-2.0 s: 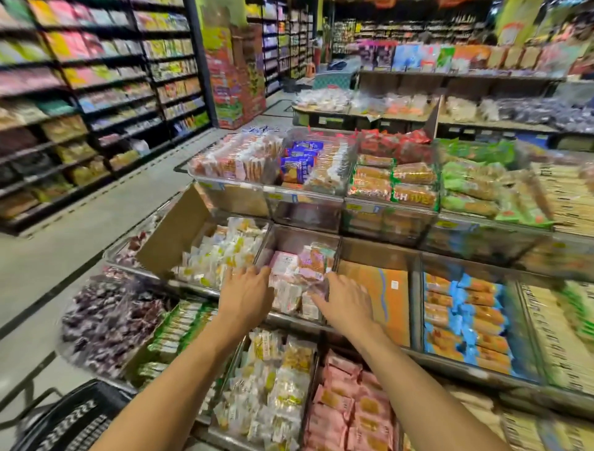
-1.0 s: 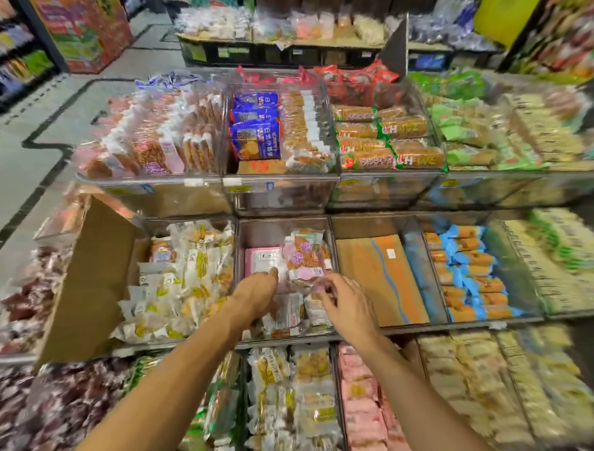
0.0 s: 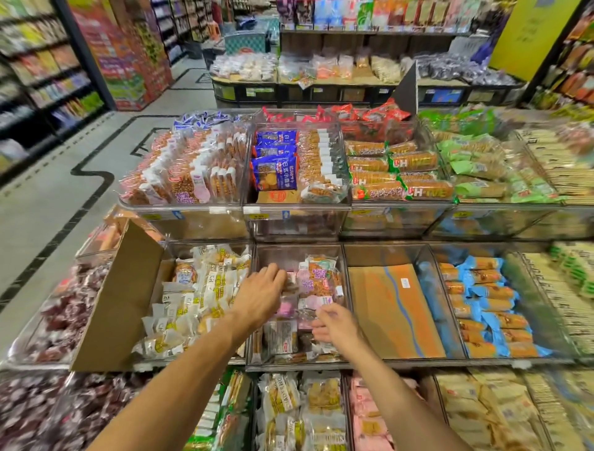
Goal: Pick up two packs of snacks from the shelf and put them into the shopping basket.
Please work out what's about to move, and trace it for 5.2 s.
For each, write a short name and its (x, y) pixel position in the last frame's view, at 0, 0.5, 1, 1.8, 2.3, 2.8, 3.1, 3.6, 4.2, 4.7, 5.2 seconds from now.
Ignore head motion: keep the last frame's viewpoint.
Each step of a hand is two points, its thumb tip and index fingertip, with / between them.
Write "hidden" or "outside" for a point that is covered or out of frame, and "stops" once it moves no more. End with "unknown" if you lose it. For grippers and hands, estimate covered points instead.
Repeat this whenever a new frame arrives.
green-label snack pack: (290, 311) (290, 295) (282, 296) (279, 283) stops
green-label snack pack: hidden hidden hidden hidden hidden (289, 335) (292, 322) (289, 324) (325, 295) (326, 305) (310, 300)
left hand: (275, 287)/(280, 282) (281, 311)/(279, 293) (281, 299)/(276, 299) (274, 324)/(279, 323) (299, 313)/(280, 328) (291, 304)/(287, 325) (283, 294)/(281, 320) (275, 295)/(271, 325) (277, 327)/(267, 325) (271, 309)/(270, 298) (294, 301)/(283, 297)
right hand: (318, 312)/(315, 314) (322, 314)/(320, 313) (320, 311)/(316, 311) (320, 311)/(318, 311) (327, 311)/(323, 312) (330, 310)/(323, 312) (321, 307)/(317, 312) (302, 316)/(303, 318) (331, 294)/(338, 291) (327, 304)/(338, 299) (320, 298)/(327, 298)

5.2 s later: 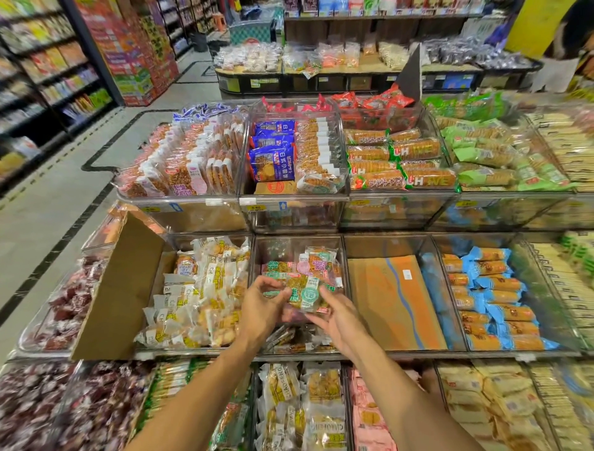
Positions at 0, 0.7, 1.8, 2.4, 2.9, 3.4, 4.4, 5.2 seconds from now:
green-label snack pack: (278, 271) (278, 271) (280, 266) (281, 265) (287, 257) (371, 310) outside outside
green-label snack pack: (307, 291) (329, 278) (330, 282) (328, 273) (345, 268) (448, 352) outside outside
left hand: (290, 292)/(280, 289) (280, 293)/(277, 297) (287, 264)/(284, 278) (283, 270)/(279, 287) (295, 261)/(295, 268) (376, 314)/(368, 314) outside outside
right hand: (317, 289)/(325, 289) (335, 285)/(338, 284) (334, 281)/(347, 281) (332, 270)/(338, 274) (349, 272)/(350, 273) (453, 359)/(455, 356) outside outside

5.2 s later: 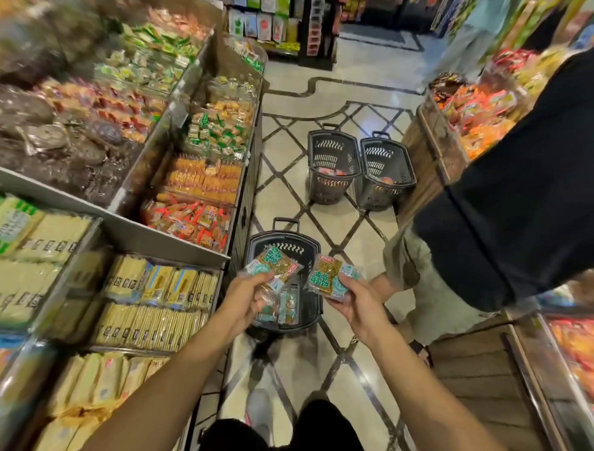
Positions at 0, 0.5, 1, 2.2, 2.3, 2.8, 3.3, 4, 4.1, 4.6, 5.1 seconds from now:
green-label snack pack: (272, 269) (277, 245) (269, 251) (271, 295) (271, 296) (270, 298) (269, 294) (269, 294) (269, 294) (269, 294) hidden
green-label snack pack: (331, 277) (317, 249) (305, 253) (288, 294) (286, 297) (286, 299) (288, 292) (288, 292) (288, 292) (288, 292) hidden
left hand: (278, 278)/(269, 282) (282, 255)/(279, 255) (274, 252)/(273, 260) (269, 298)/(264, 292) (269, 298)/(263, 293) (267, 301)/(262, 296) (279, 279)/(271, 273) (304, 188)/(296, 176) (303, 173)/(294, 161) (228, 139)/(206, 126) outside
right hand: (338, 281)/(336, 276) (322, 247)/(320, 250) (309, 250)/(309, 256) (289, 295)/(294, 293) (288, 296)/(292, 296) (290, 296)/(291, 300) (288, 284)/(296, 285) (320, 185)/(325, 175) (317, 171)/(322, 160) (238, 137)/(239, 118) outside

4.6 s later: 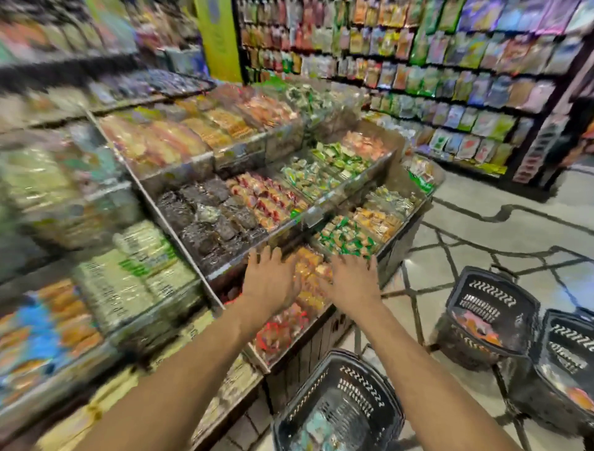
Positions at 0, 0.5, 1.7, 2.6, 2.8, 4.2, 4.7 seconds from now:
left hand: (301, 275)/(293, 253) outside outside outside outside outside outside
right hand: (313, 276)/(330, 256) (30, 354)/(53, 315) outside outside outside outside outside

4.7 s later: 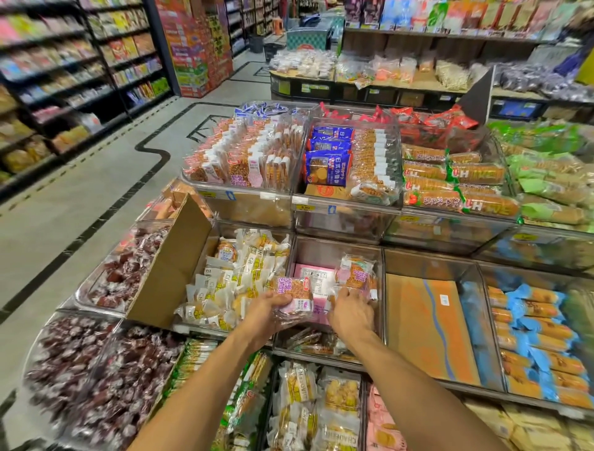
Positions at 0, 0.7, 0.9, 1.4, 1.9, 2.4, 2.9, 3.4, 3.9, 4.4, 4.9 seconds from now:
purple-label snack pack: (293, 296) (293, 296) (294, 298) (292, 299) (282, 296) (268, 302) (276, 303) (271, 324) (157, 413) outside outside
purple-label snack pack: (355, 278) (355, 278) (351, 278) (348, 291) (321, 305) (308, 313) (329, 310) (333, 321) (238, 366) outside outside
left hand: (292, 302)/(292, 300) (291, 303)/(292, 300) (292, 303)/(290, 300) (292, 306)/(293, 300) (283, 303)/(284, 299) (271, 308)/(257, 297) (280, 308)/(278, 306) (278, 324)/(258, 317) (152, 428)/(159, 414) outside outside
right hand: (331, 307)/(345, 293) (337, 303)/(339, 295) (358, 289)/(353, 267) (356, 271)/(356, 265) (319, 306)/(329, 308) (305, 309)/(322, 299) (333, 306)/(331, 302) (332, 308)/(338, 294) (229, 365)/(232, 356) outside outside

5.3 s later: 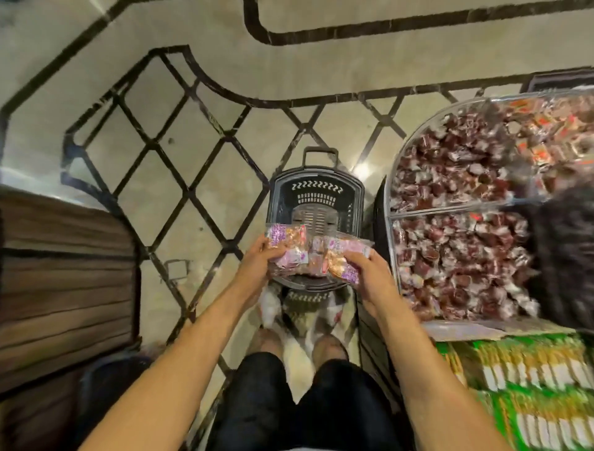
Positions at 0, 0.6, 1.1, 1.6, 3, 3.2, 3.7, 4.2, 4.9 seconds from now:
purple-label snack pack: (288, 245) (303, 233) (302, 228) (303, 236) (299, 237) (299, 237) (299, 237) hidden hidden
purple-label snack pack: (344, 259) (331, 249) (326, 238) (320, 244) (320, 241) (320, 241) (320, 241) hidden hidden
left hand: (284, 254)/(285, 243) (302, 239)/(297, 234) (301, 231)/(296, 228) (301, 237)/(296, 234) (295, 165)/(282, 142) (326, 121)/(309, 91) (562, 85)/(564, 23) outside outside
right hand: (343, 255)/(343, 250) (327, 243)/(331, 243) (323, 237)/(330, 235) (320, 240)/(327, 240) (316, 173)/(333, 153) (352, 128)/(374, 101) outside outside unknown

